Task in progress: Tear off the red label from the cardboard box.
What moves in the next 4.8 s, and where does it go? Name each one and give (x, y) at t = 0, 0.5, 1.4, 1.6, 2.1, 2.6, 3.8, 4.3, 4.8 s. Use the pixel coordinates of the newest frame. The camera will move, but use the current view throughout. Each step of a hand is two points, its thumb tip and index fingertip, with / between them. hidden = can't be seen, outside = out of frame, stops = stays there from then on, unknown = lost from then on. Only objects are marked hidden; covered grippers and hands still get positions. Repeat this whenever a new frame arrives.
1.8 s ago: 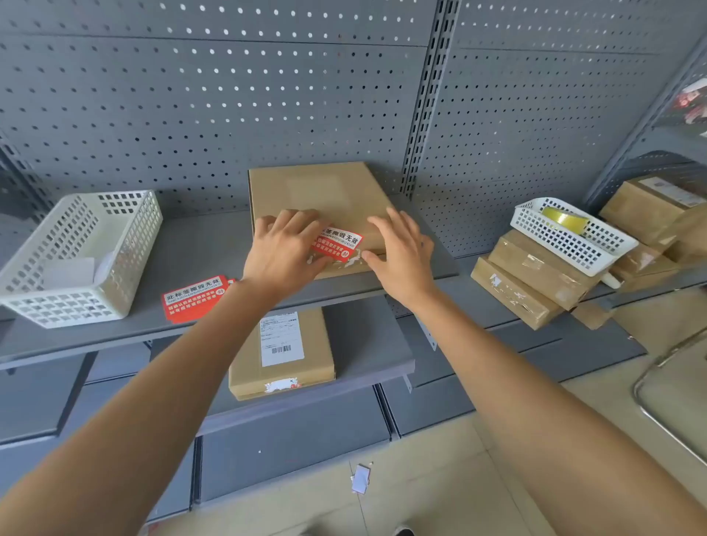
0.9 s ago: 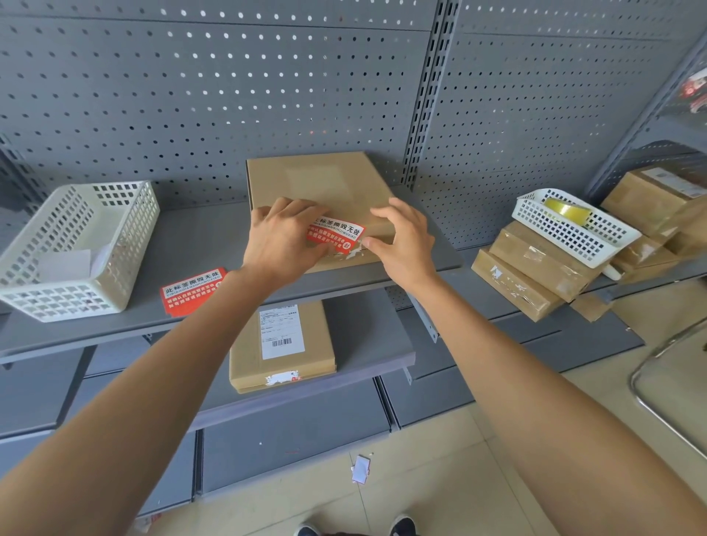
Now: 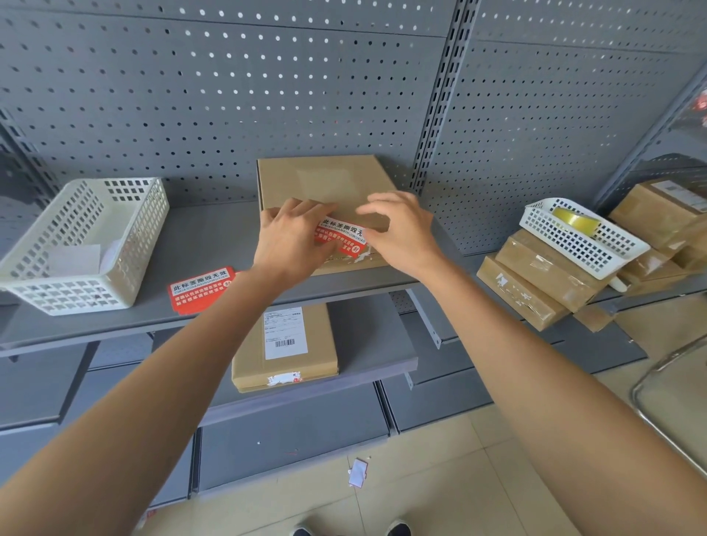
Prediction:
left hand: (339, 240)/(333, 204) (335, 244)/(326, 194) (346, 248)/(308, 219) (346, 248)/(308, 222) (345, 247)/(306, 226) (344, 247)/(304, 227) (344, 249)/(306, 223) (330, 264)/(309, 217) (325, 263)/(309, 219)
right hand: (365, 228)/(358, 209) (331, 210)/(330, 209) (328, 213)/(331, 215) (328, 212)/(331, 214) (328, 208)/(331, 213) (340, 220)/(341, 223) (361, 230)/(362, 229) (363, 229)/(365, 233) (362, 232)/(367, 237)

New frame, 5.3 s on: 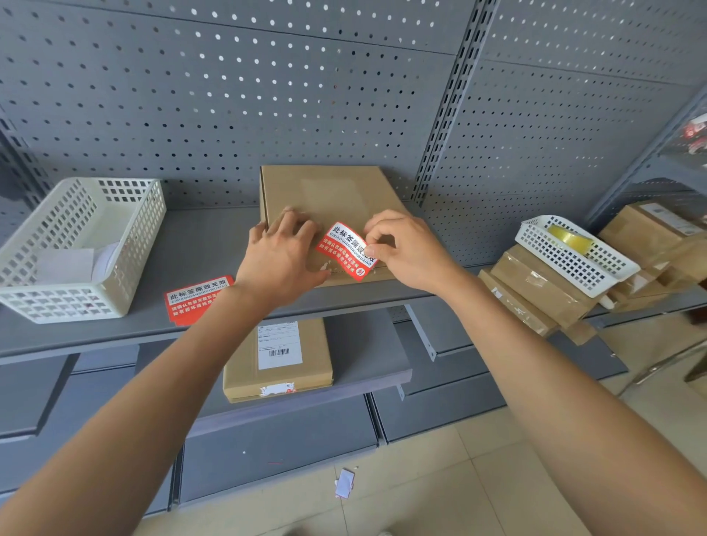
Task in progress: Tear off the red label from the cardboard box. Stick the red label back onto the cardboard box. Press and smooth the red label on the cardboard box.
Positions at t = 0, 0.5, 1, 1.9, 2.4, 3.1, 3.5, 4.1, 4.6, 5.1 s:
red and white label: (347, 251) (372, 280) (372, 274) (375, 217) (360, 238) (355, 267) (353, 267) (359, 226) (355, 221) (349, 215)
flat brown cardboard box: (334, 221) (334, 221) (334, 221) (334, 221) (334, 221) (334, 221) (334, 221) (333, 211) (331, 209) (327, 206)
left hand: (329, 275)/(314, 232) (352, 271)/(342, 238) (345, 255)/(344, 263) (345, 211)/(346, 217) (329, 231)/(319, 225) (327, 263)/(313, 251) (321, 262)/(311, 251) (326, 213)/(309, 189) (321, 201)/(304, 185) (313, 195)/(287, 189)
right hand: (368, 250)/(373, 255) (379, 263)/(384, 264) (390, 260)/(391, 263) (406, 218)/(405, 225) (392, 239)/(388, 243) (380, 267)/(378, 268) (378, 268)/(376, 269) (387, 230)/(389, 232) (380, 224)/(379, 230) (371, 219)/(376, 227)

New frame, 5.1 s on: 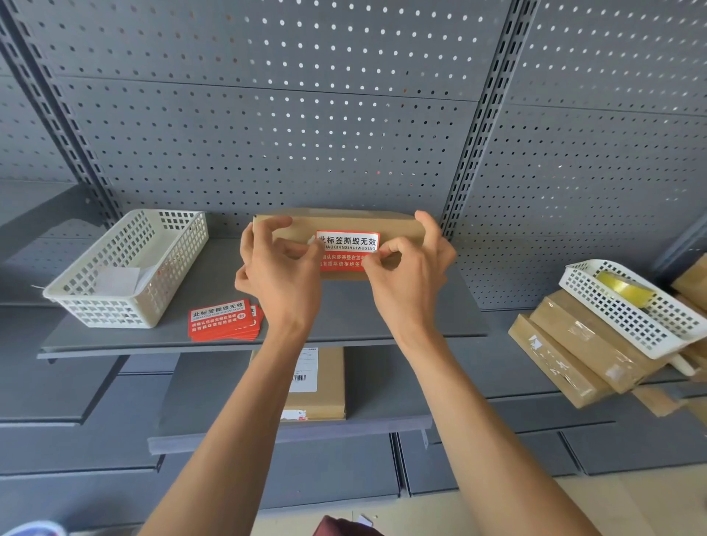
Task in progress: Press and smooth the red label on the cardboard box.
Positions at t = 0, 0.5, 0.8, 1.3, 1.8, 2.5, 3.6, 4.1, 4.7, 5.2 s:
red and white label: (347, 252) (344, 259) (346, 253) (357, 244) (358, 244) (364, 250) (362, 255) (365, 252) (370, 247) (374, 232)
flat brown cardboard box: (342, 241) (342, 243) (345, 246) (354, 241) (355, 239) (359, 245) (357, 250) (360, 248) (364, 244) (365, 233)
left hand: (312, 232)/(289, 226) (311, 241)/(291, 229) (312, 240)/(289, 222) (318, 229)/(288, 193) (345, 220)/(319, 206) (342, 222)/(325, 211) (335, 222)/(326, 215) (337, 228)/(323, 204) (365, 243)/(330, 197) (357, 233)/(331, 191)
right hand: (370, 256)/(374, 265) (371, 259)/(376, 269) (382, 253)/(392, 243) (382, 237)/(413, 200) (363, 215)/(392, 207) (372, 221)/(395, 215) (391, 224)/(397, 215) (395, 223)/(402, 211) (387, 232)/(411, 203) (405, 216)/(422, 181)

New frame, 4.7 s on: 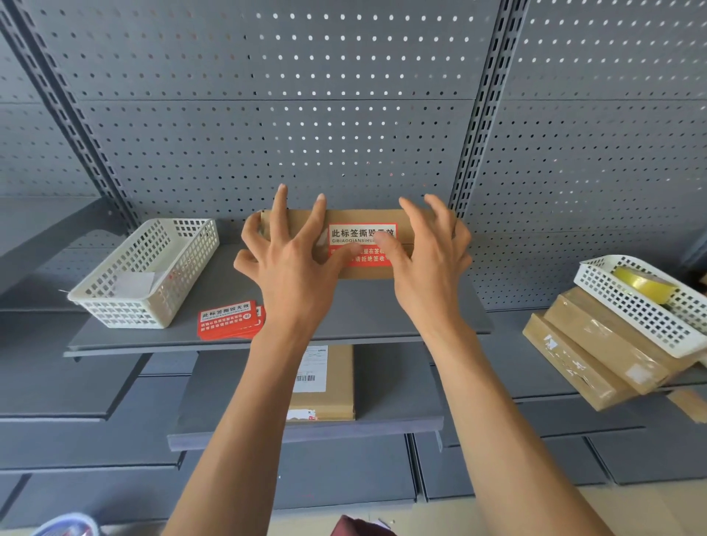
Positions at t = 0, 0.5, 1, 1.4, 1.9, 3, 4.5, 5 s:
red and white label: (362, 245) (365, 231) (359, 213) (354, 191) (349, 188) (352, 182) (353, 204) (353, 204)
flat brown cardboard box: (359, 243) (361, 232) (355, 221) (348, 207) (343, 198) (351, 187) (348, 204) (349, 204)
left hand: (356, 242)/(322, 199) (348, 232)/(323, 193) (345, 208)/(322, 180) (342, 195)/(321, 163) (314, 186)/(316, 156) (318, 187)/(301, 158) (320, 187)/(306, 173) (331, 197)/(309, 168)
right hand: (378, 230)/(402, 202) (395, 214)/(411, 179) (366, 203)/(394, 172) (359, 188)/(391, 152) (377, 190)/(390, 147) (382, 190)/(397, 143) (385, 179)/(397, 172) (375, 197)/(394, 169)

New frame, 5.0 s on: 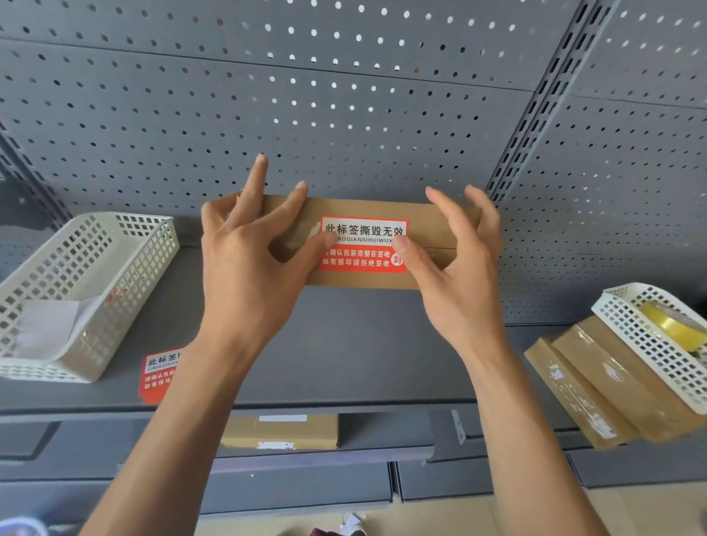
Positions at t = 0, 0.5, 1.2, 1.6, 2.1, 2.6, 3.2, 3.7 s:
red and white label: (365, 245) (364, 246) (361, 249) (361, 251) (358, 261) (357, 268) (351, 329) (360, 380)
flat brown cardboard box: (358, 243) (357, 245) (355, 248) (355, 250) (355, 258) (352, 262) (347, 289) (356, 319)
left hand: (332, 233)/(302, 183) (350, 282)/(302, 187) (325, 264)/(303, 191) (329, 232)/(304, 192) (333, 220)/(309, 210) (307, 232)/(309, 217) (297, 312)/(305, 285) (310, 384)/(316, 345)
right hand: (396, 236)/(425, 193) (381, 276)/(417, 190) (402, 262)/(427, 187) (394, 236)/(422, 191) (376, 222)/(405, 210) (411, 230)/(407, 220) (422, 307)/(411, 285) (419, 355)/(409, 339)

